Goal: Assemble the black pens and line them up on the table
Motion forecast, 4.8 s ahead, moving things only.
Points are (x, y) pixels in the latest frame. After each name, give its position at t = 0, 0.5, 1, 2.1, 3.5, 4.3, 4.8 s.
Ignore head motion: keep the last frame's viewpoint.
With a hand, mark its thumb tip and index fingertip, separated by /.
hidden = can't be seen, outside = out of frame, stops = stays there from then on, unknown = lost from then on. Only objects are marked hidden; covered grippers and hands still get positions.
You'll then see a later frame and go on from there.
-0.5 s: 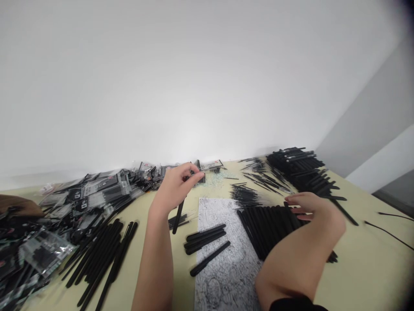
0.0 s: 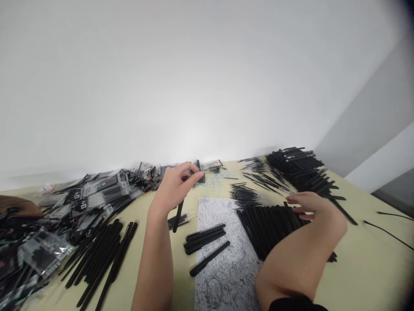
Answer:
black pen: (179, 213) (178, 213) (184, 203) (202, 172) (204, 170) (201, 173) (201, 173)
left hand: (202, 174)/(199, 180) (202, 174)/(199, 181) (193, 162)/(191, 170) (198, 172)/(195, 172) (197, 173)/(198, 173) (191, 176)/(193, 176) (190, 176)/(192, 178)
right hand: (287, 200)/(288, 198) (285, 201)/(282, 197) (267, 180)/(267, 177) (214, 177)/(219, 189) (223, 159)/(230, 174) (217, 163)/(225, 179) (218, 171)/(218, 170)

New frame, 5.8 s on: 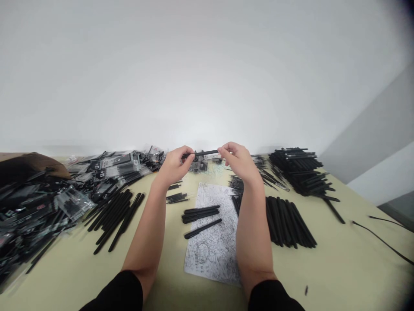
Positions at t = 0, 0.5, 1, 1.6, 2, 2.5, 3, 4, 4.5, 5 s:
black pen: (202, 153) (202, 153) (203, 155) (206, 156) (209, 156) (215, 148) stops
left hand: (194, 156)/(194, 157) (194, 156)/(194, 159) (195, 157)/(195, 160) (199, 158)/(197, 163) (200, 160)/(199, 170) (208, 159)/(206, 163) (207, 157)/(205, 163) (208, 156)/(204, 161) (206, 153)/(204, 159) (205, 156)/(203, 164)
right hand: (219, 148)/(221, 155) (216, 150)/(220, 151) (216, 151)/(218, 154) (218, 155)/(220, 152) (219, 153)/(219, 149) (203, 145)/(209, 152) stops

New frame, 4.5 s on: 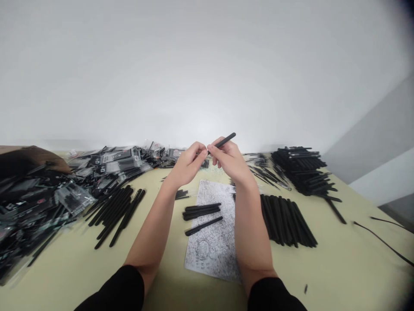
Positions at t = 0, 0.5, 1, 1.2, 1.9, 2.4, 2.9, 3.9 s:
black pen: (221, 143) (221, 143) (221, 143) (227, 142) (240, 139) (251, 139) (253, 139) (259, 139)
left hand: (208, 150)/(206, 157) (207, 153)/(205, 161) (209, 152)/(206, 161) (213, 156)/(207, 158) (210, 156)/(203, 162) (206, 156)/(200, 163) stops
right hand: (206, 144)/(210, 150) (207, 144)/(211, 150) (207, 144)/(211, 150) (211, 142)/(216, 148) (223, 138)/(226, 143) (233, 138)/(236, 142) (234, 138)/(237, 144) (242, 138)/(240, 144)

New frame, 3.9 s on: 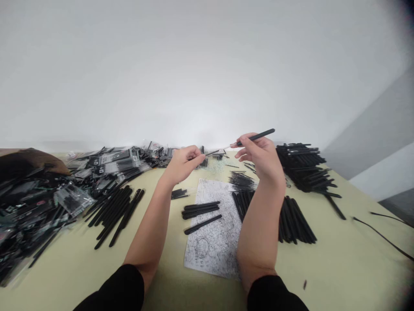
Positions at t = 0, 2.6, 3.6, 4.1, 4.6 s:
black pen: (257, 136) hidden (269, 155) (247, 149) (234, 149)
thin pen refill: (209, 154) (177, 175) (178, 175) hidden hidden
left hand: (204, 156)/(199, 163) (179, 186)/(176, 182) (177, 185)/(177, 183) (201, 171)/(199, 173) (205, 170)/(205, 172)

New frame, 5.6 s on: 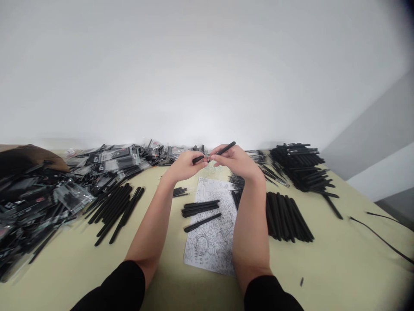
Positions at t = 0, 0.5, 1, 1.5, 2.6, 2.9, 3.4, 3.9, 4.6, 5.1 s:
black pen: (223, 150) (221, 148) (224, 147) (224, 149) (226, 148) (216, 150) (208, 145) (202, 145) (204, 149) (204, 149)
left hand: (207, 163)/(205, 167) (208, 156)/(205, 160) (208, 158)/(204, 156) (208, 159)/(205, 158) (211, 162)/(204, 167) (213, 159)/(208, 165) (205, 152)/(202, 161) (200, 152)/(196, 157) (197, 155)/(196, 155) (197, 156)/(197, 155)
right hand: (210, 157)/(211, 157) (207, 154)/(208, 156) (210, 152)/(209, 154) (209, 152)/(209, 155) (211, 153)/(209, 153) (205, 153)/(202, 153) (204, 146)/(209, 129) (219, 140)/(214, 135) (223, 144)/(219, 141) (223, 144)/(218, 141)

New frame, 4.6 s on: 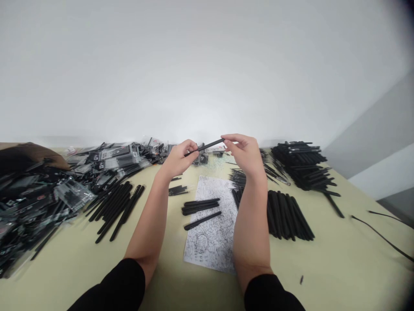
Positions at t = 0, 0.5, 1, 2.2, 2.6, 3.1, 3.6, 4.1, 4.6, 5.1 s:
right hand: (225, 141)/(220, 138) (224, 142)/(220, 139) (223, 142)/(219, 140) (222, 139)/(224, 148) stops

